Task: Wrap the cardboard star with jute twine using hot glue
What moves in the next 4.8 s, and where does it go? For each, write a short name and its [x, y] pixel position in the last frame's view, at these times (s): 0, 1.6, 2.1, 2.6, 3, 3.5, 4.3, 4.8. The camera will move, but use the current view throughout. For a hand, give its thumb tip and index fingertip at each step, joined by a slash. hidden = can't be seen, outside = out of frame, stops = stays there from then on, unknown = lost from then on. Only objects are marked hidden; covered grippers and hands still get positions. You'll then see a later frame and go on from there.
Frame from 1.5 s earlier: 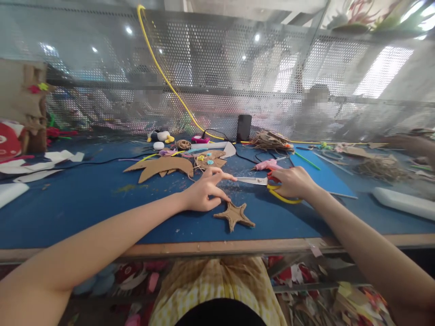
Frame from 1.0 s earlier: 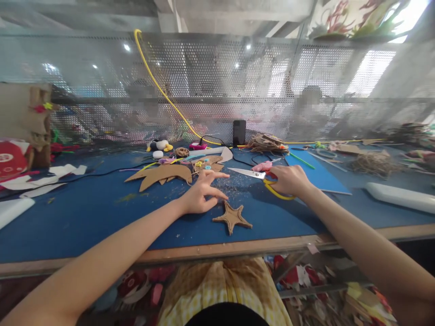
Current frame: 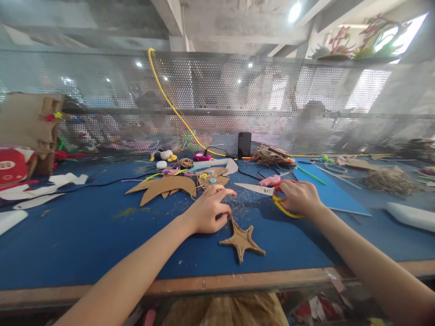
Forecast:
pink hot glue gun: [271, 181] hidden [271, 170] [267, 171] [263, 176] [260, 177] [255, 178] [253, 178]
scissors with red and yellow handles: [275, 193] [230, 174] stops

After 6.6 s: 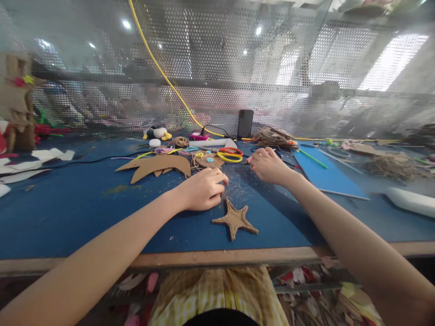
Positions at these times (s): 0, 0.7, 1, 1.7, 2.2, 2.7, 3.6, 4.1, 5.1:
left hand: [221, 193]/[219, 197] [221, 193]/[219, 197] [221, 193]/[219, 198] [221, 193]/[219, 198] [234, 170]/[235, 170] [241, 168]/[240, 168] [239, 172]/[239, 173] [241, 166]/[241, 168] [235, 163]/[239, 168]
right hand: [253, 166]/[252, 165] [257, 167]/[258, 170] [258, 168]/[258, 171] [255, 164]/[254, 166] [252, 170]/[243, 169] [252, 171]/[241, 171] [251, 174]/[241, 176] [243, 171]/[240, 164] [258, 170]/[257, 172]

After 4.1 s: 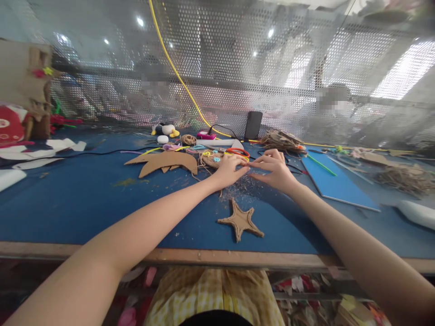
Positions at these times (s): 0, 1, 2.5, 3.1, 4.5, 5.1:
right hand: [250, 172]/[247, 165] [264, 172]/[263, 175] [259, 171]/[256, 170] [265, 160]/[263, 164] [258, 166]/[259, 167] [255, 170]/[256, 172]

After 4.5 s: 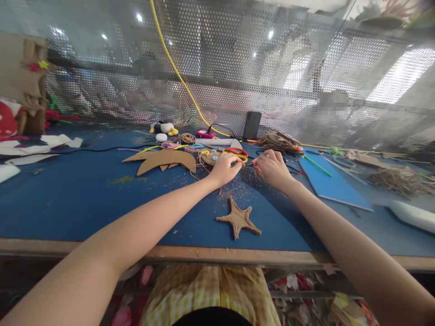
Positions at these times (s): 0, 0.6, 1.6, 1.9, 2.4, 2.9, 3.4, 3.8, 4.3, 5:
right hand: [256, 166]/[257, 167] [253, 170]/[254, 172] [253, 169]/[254, 170] [253, 169]/[253, 170] [255, 164]/[256, 165] [254, 167]/[255, 169] [263, 161]/[264, 163] [260, 171]/[259, 175] [266, 156]/[263, 160] [265, 169]/[265, 174]

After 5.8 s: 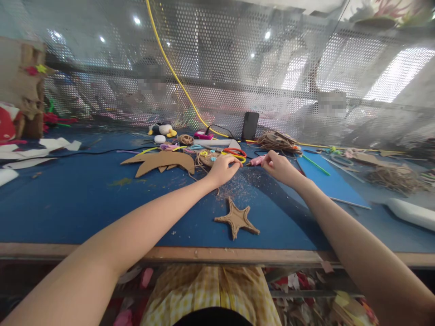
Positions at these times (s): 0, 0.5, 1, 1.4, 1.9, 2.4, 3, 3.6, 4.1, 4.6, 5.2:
pink hot glue gun: [258, 161] [261, 161] [260, 161] [263, 161] [263, 161] [263, 161] [259, 161] [262, 161] [267, 155] [270, 148] [271, 143]
left hand: [237, 164]/[242, 169] [237, 163]/[241, 168] [237, 164]/[241, 169] [237, 164]/[242, 169] [237, 164]/[241, 169] [245, 165]/[244, 158] [234, 163]/[238, 167] [233, 162]/[236, 168] [234, 161]/[237, 166] [233, 151]/[235, 157] [227, 217]/[226, 214]
right hand: [263, 163]/[264, 165] [257, 166]/[259, 162] [261, 165]/[256, 163] [262, 158]/[258, 164] [295, 170]/[291, 184] unknown

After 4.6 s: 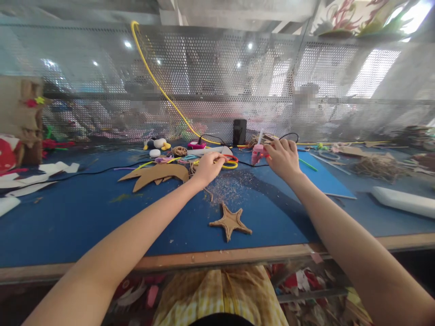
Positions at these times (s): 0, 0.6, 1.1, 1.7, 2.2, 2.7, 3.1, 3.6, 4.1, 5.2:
cardboard star edged with twine: [230, 221] [232, 222] [233, 216] [232, 210] stops
pink hot glue gun: [258, 152] [259, 147] [240, 173] [236, 177] [236, 176] [236, 174] [237, 173] [241, 168] [237, 175] [239, 177]
left hand: [223, 159]/[226, 164] [222, 221]/[221, 219] [224, 215]/[222, 212] [224, 210]/[220, 208] [224, 210]/[221, 208] [224, 210]/[221, 209] [223, 211]/[220, 209] stops
right hand: [267, 154]/[264, 149] [261, 157]/[265, 150] [245, 177]/[249, 174] [244, 177]/[244, 177] [243, 175]/[243, 175] [244, 173]/[241, 172] [245, 170]/[240, 168] [246, 170]/[245, 168] [243, 174]/[242, 173] [246, 173]/[244, 174]

